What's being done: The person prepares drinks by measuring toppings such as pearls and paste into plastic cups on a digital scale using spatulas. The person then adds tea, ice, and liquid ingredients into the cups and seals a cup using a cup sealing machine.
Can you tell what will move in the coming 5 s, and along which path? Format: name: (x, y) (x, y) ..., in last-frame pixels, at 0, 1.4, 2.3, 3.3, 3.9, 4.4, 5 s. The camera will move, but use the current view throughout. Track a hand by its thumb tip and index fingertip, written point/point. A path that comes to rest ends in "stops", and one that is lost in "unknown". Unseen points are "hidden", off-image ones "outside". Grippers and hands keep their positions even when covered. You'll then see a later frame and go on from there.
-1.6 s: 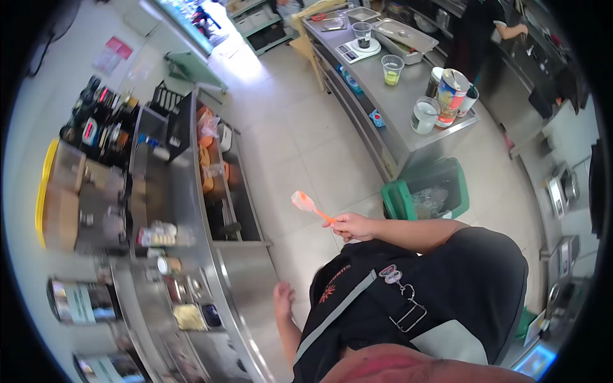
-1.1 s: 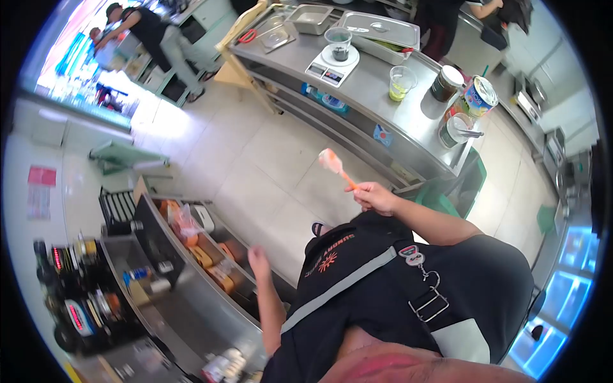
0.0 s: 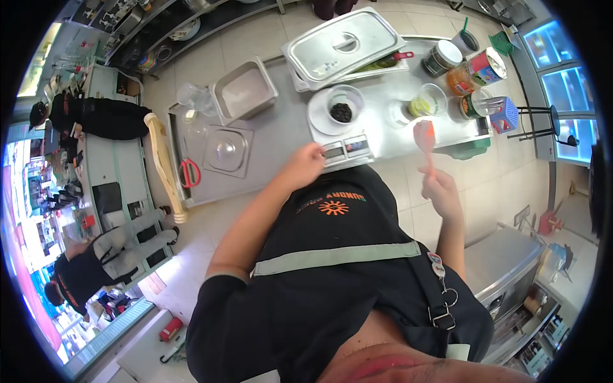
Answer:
orange spatula: (427, 148) (263, 158) (288, 125) (359, 109) (369, 98) (386, 103) (292, 138)
steel pan of pale purple paste: (244, 91) (243, 151) (257, 132) (262, 118) stops
left hand: (318, 159)/(320, 149) (233, 185)/(219, 153) (242, 160)/(233, 139) (343, 134)/(311, 104) (350, 127)/(322, 92) (254, 165)/(248, 157) (246, 146)/(247, 145)
right hand: (427, 176)/(417, 169) (287, 158)/(286, 159) (319, 131)/(315, 133) (384, 106)/(380, 104) (403, 92)/(395, 89) (414, 117)/(402, 113) (323, 148)/(317, 141)

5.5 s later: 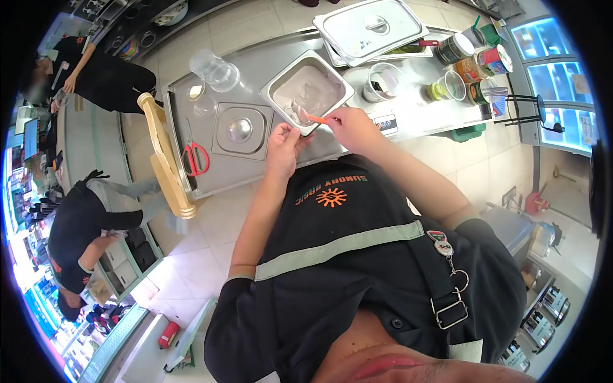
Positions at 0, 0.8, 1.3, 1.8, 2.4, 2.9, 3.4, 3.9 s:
orange spatula: (312, 118) (324, 101) (427, 83) (430, 88) (472, 84) (469, 94) (458, 96) (462, 134)
plastic cup with black pearls: (382, 83) (382, 83) (382, 83) (385, 83) (396, 87) (396, 87) (394, 87) (427, 124)
left hand: (296, 127)/(297, 126) (285, 130)/(287, 130) (386, 121)/(358, 90) (393, 98)/(369, 72) (388, 135)/(360, 106) (345, 148)/(337, 132) (383, 108)/(364, 75) (406, 138)/(390, 100)
right hand: (330, 122)/(329, 120) (355, 116)/(344, 114) (446, 92)/(436, 87) (436, 78)/(426, 77) (482, 70)/(463, 63) (474, 83)/(460, 74) (462, 85)/(447, 78) (473, 150)/(459, 135)

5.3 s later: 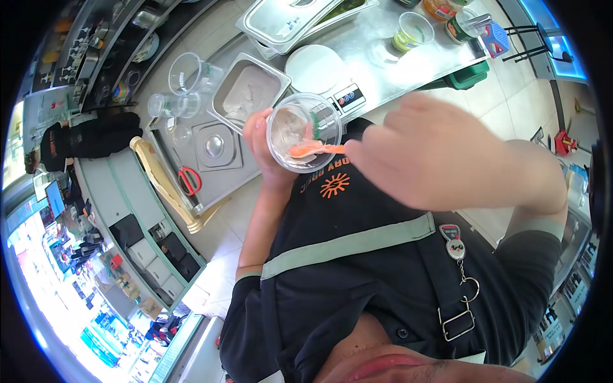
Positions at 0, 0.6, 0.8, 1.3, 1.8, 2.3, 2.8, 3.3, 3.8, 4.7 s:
orange spatula: (318, 149) (335, 160) (349, 164) (311, 66) (263, 86) (277, 83) (277, 83) (277, 83) hidden hidden
plastic cup with black pearls: (303, 133) (309, 167) (304, 176) (269, 176) (187, 181) (161, 143) (248, 97) outside (518, 356) (555, 308)
plastic cup with green paste: (412, 34) (412, 34) (412, 34) (412, 34) (412, 34) (412, 34) (405, 39) (384, 324) (493, 349) (535, 321)
left hand: (312, 130)/(265, 116) (309, 187)/(308, 137) (304, 200)/(317, 149) (293, 202)/(280, 151) (233, 202)/(211, 159) (170, 172)/(196, 119) (242, 153)/(260, 92) (384, 361)/(349, 349) (517, 340)/(510, 347) (549, 303)/(554, 294)
right hand: (389, 160)/(366, 141) (399, 153)/(386, 148) (411, 148)/(401, 141) (362, 45)/(351, 45) (278, 83)/(282, 77) (417, 46)/(404, 3) (443, 25)/outside (404, 349)/(321, 347) (497, 360)/(483, 364) (539, 329)/(540, 324)

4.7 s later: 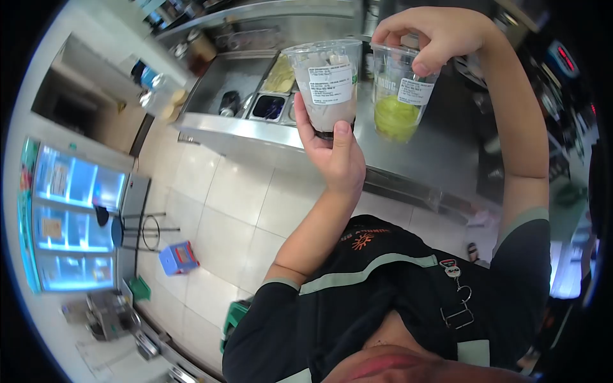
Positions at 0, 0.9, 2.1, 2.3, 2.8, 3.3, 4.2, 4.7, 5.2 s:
plastic cup with black pearls: (327, 88) (127, 96) (131, 68) (128, 71) (136, 75) (133, 71) (164, 66) (180, 74) (223, 95)
plastic cup with green paste: (402, 94) (153, 84) (152, 66) (154, 68) (182, 116) hidden hidden hidden (185, 113)
small metal topping spoon: hidden hidden hidden hidden hidden hidden (240, 89) (277, 108) (270, 100)
left hand: (342, 121)/(299, 95) (142, 105)/(137, 108) (139, 77)/(141, 71) (139, 82)/(138, 74) (148, 88)/(147, 81) (144, 80)/(146, 76) (168, 80)/(172, 75) (183, 90)/(183, 87) (226, 114)/(228, 100)
right hand: (415, 75)/(382, 49) (137, 75)/(142, 74) (139, 60)/(147, 52) (143, 67)/(148, 56) (179, 119)/(178, 107) (174, 120)/(175, 107) (235, 91)/(247, 92) (275, 113)/(282, 118) (273, 105)/(274, 110)

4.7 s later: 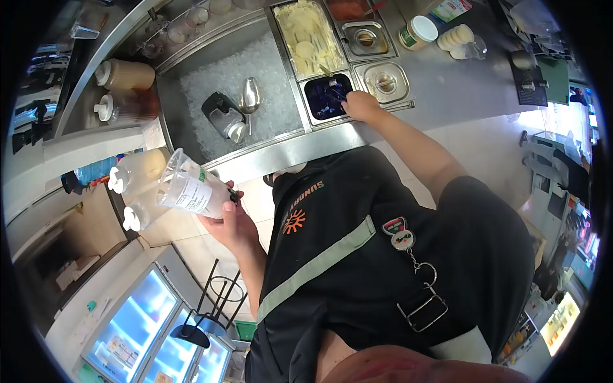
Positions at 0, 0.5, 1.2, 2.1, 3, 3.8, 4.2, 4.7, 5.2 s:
plastic cup with black pearls: (196, 188) (283, 138) (285, 152) (302, 128) (238, 171) stops
small metal topping spoon: (337, 95) (345, 95) (339, 86) (324, 119) hidden hidden hidden hidden hidden
milk tea pitcher with white lid: (147, 211) (147, 211) (147, 211) (147, 211) (147, 211) (154, 215) (165, 233) (172, 332) (151, 269)
left hand: (227, 201)/(201, 186) (293, 155)/(273, 130) (299, 169)/(278, 143) (311, 146)/(291, 119) (251, 179)/(227, 175) (162, 221)/(145, 208) (169, 245)/(150, 242) (183, 309)/(168, 322) (149, 295)/(121, 271)
right hand: (344, 106)/(353, 106) (360, 103)/(362, 110) (346, 95)/(357, 94) (352, 124)/(356, 129) (228, 159)/(229, 142) (130, 233)/(128, 222) (157, 214)/(155, 198) outside (194, 53)/(213, 52)

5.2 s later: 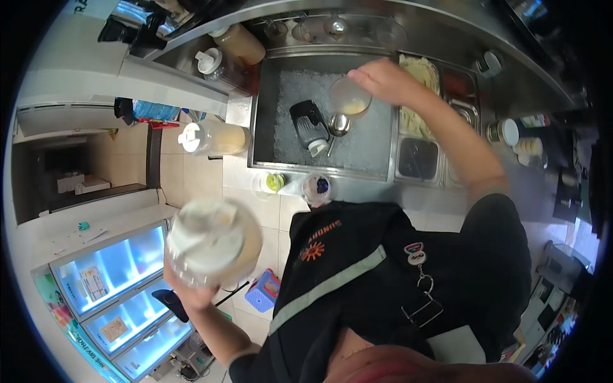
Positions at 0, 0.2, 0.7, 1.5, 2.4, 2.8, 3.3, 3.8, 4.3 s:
milk tea pitcher with white lid: (214, 244) (242, 218) (228, 218) (221, 228) (219, 226) (224, 214) (206, 228) (199, 228) (204, 228)
small clear measuring cup: (350, 97) (333, 165) (310, 206) (302, 210) (297, 211) (295, 212) (330, 198) (323, 198) (317, 195)
left hand: (216, 274)/(184, 235) (231, 257)/(211, 195) (217, 242)/(220, 191) (211, 250)/(217, 204) (207, 248)/(210, 201) (211, 240)/(207, 197) (205, 255)/(187, 217) (197, 248)/(175, 221) (199, 249)/(180, 221)
right hand: (353, 75)/(363, 82) (338, 137)/(354, 146) (314, 183)/(329, 189) (311, 191)/(320, 196) (306, 194)/(316, 197) (307, 196)/(317, 201) (335, 186)/(347, 191) (324, 185)/(341, 189) (308, 183)/(321, 184)

